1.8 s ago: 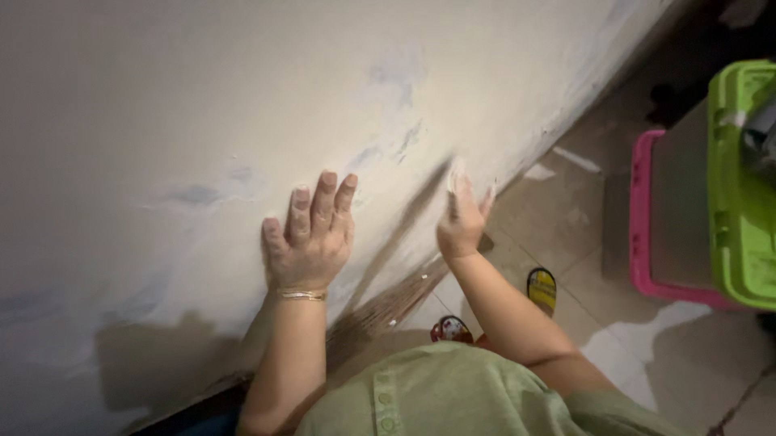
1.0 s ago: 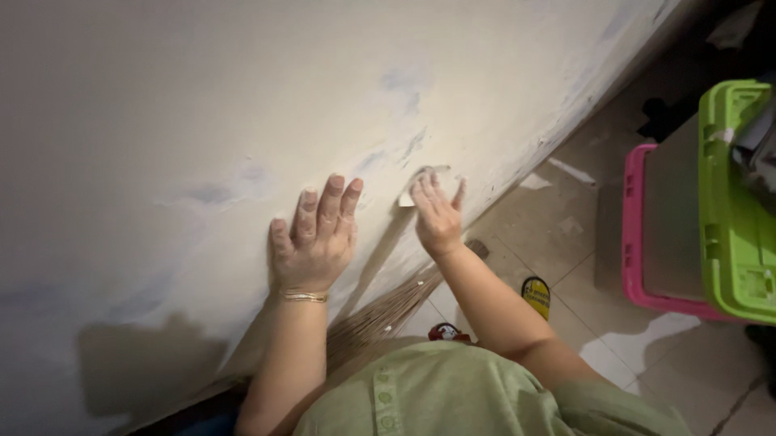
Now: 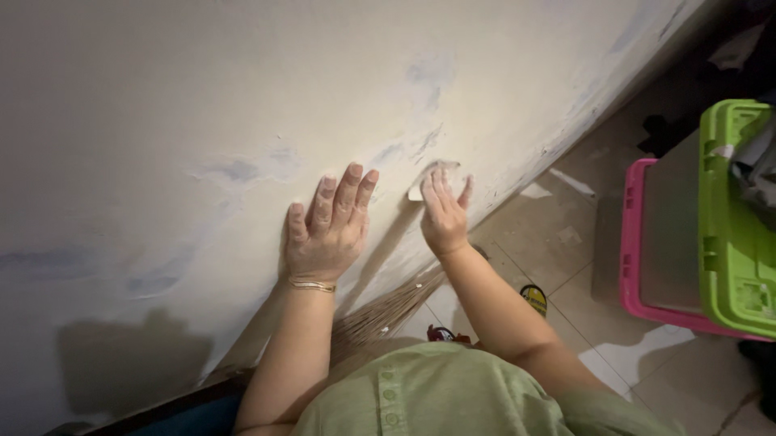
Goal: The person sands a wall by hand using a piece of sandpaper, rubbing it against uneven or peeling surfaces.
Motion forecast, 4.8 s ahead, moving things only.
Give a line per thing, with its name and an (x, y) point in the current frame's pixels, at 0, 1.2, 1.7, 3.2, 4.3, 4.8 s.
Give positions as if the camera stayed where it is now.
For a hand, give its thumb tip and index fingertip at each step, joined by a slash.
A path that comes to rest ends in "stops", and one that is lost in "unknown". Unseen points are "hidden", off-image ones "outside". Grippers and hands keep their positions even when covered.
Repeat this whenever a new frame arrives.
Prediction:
piece of sandpaper: (429, 179) (423, 134) (444, 86) outside outside outside
left hand: (359, 202)/(370, 172) (360, 206)/(364, 177) (357, 201)/(356, 175) (353, 204)/(341, 174) stops
right hand: (435, 192)/(427, 176) (423, 151)/(413, 137) (445, 106)/(431, 89) outside outside outside

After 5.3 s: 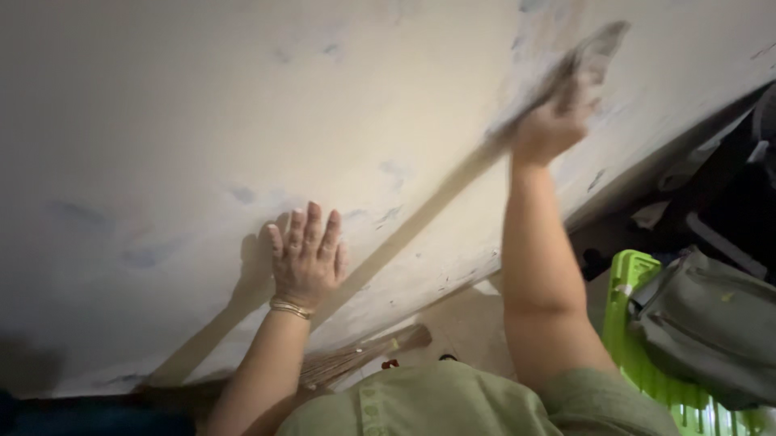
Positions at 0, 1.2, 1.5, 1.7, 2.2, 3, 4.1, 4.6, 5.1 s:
piece of sandpaper: (590, 65) (530, 78) (533, 65) (577, 64) (582, 165) (578, 181) (581, 37) (595, 21) (573, 62)
left hand: (345, 243)/(336, 212) (405, 198)/(385, 165) (405, 197)/(384, 166) (400, 199)/(382, 164) (517, 209)/(524, 177) (544, 173)/(534, 172) (424, 191)/(411, 147) (425, 187)/(408, 146) (423, 189)/(402, 149)
right hand: (555, 84)/(550, 67) (541, 74)/(539, 54) (522, 84)/(524, 72) (571, 75)/(575, 59) (604, 162)/(598, 150) (606, 187)/(581, 173) (545, 82)/(569, 45) (556, 74)/(577, 39) (552, 91)/(562, 54)

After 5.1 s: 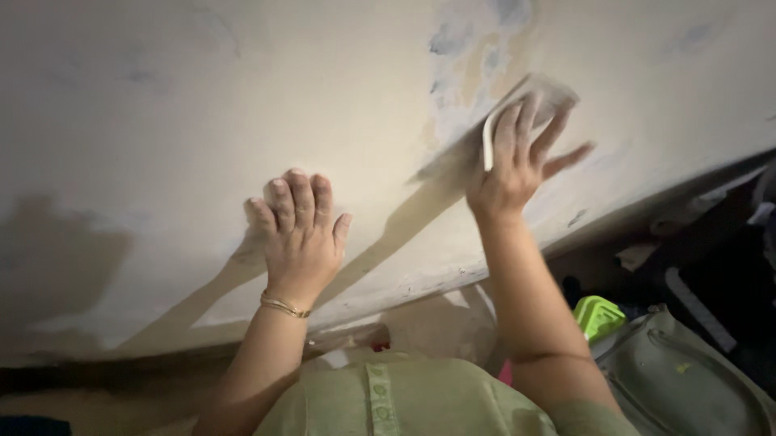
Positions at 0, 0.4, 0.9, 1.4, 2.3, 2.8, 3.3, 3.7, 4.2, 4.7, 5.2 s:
piece of sandpaper: (527, 110) (519, 123) (520, 120) (522, 122) (522, 139) (517, 136) (524, 136) (526, 113) (526, 116) (467, 233) (460, 241)
left hand: (348, 221)/(318, 179) (351, 220)/(319, 177) (357, 218)/(328, 184) (365, 214)/(327, 188) (366, 212)/(328, 187) (365, 210)/(328, 184) (366, 212)/(329, 188) (367, 211)/(329, 186) (365, 214)/(328, 190) (423, 254)/(401, 217) (463, 254)/(465, 221)
right hand: (501, 138)/(516, 99) (501, 140)/(504, 105) (501, 142)/(509, 104) (502, 138)/(505, 101) (510, 155)/(506, 124) (513, 145)/(497, 120) (507, 152)/(508, 117) (510, 136)/(508, 102) (506, 147)/(506, 108) (493, 233)/(486, 223) (491, 245)/(471, 243)

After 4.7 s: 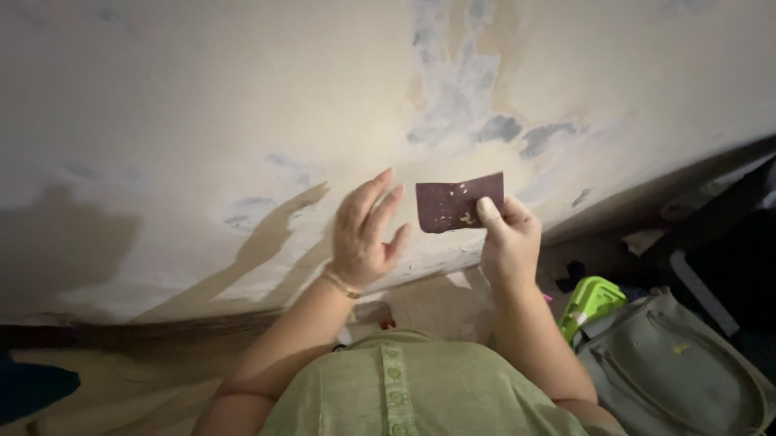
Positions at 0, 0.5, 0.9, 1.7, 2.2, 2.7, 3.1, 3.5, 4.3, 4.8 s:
piece of sandpaper: (458, 202) (450, 209) (475, 116) (490, 61) (483, 42) (485, 59) (498, 58) (477, 73) (464, 125) (464, 130)
left hand: (412, 220)/(389, 180) (451, 220)/(455, 187) (479, 140)/(497, 103) (493, 102)/(506, 62) (489, 85)/(503, 46) (486, 98)/(500, 61) (503, 92)/(516, 57) (483, 101)/(500, 62) (477, 133)/(491, 97) (478, 136)/(490, 102)
right hand: (484, 202)/(479, 193) (482, 215)/(464, 213) (501, 225)/(482, 226) outside outside outside outside outside (604, 52)/outside (569, 97)/(620, 46)

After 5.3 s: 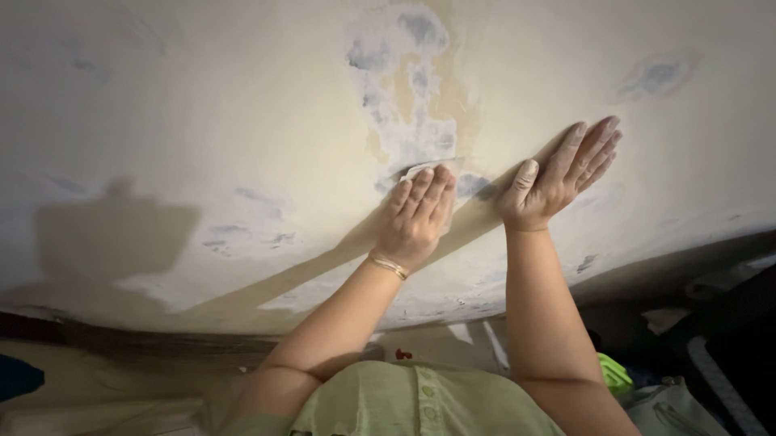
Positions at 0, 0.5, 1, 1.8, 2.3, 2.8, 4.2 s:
piece of sandpaper: (430, 185) (431, 189) (431, 187) (437, 160) (438, 171) (432, 163) (433, 162)
left hand: (446, 195)/(457, 165) (447, 194)/(458, 165) (445, 197)/(455, 167) (448, 175)/(460, 143) (450, 183)/(459, 153) (445, 178)/(454, 146) (442, 170)/(459, 143)

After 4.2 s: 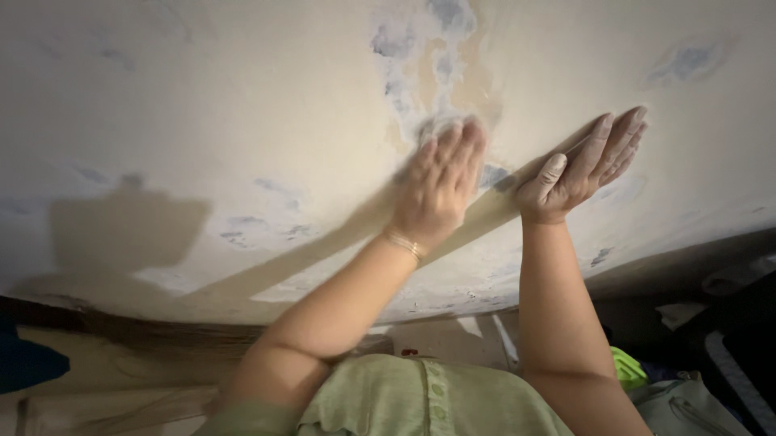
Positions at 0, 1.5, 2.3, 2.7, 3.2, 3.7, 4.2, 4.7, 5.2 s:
piece of sandpaper: (453, 149) (459, 150) (466, 139) (480, 97) (487, 103) (480, 110) (480, 119) (461, 142) (461, 158)
left hand: (462, 157)/(480, 129) (476, 160)/(486, 127) (476, 158)/(486, 125) (479, 137)/(491, 100) (487, 140)/(499, 105) (483, 146)/(492, 112) (483, 149)/(493, 115) (467, 165)/(481, 131) (473, 169)/(485, 136)

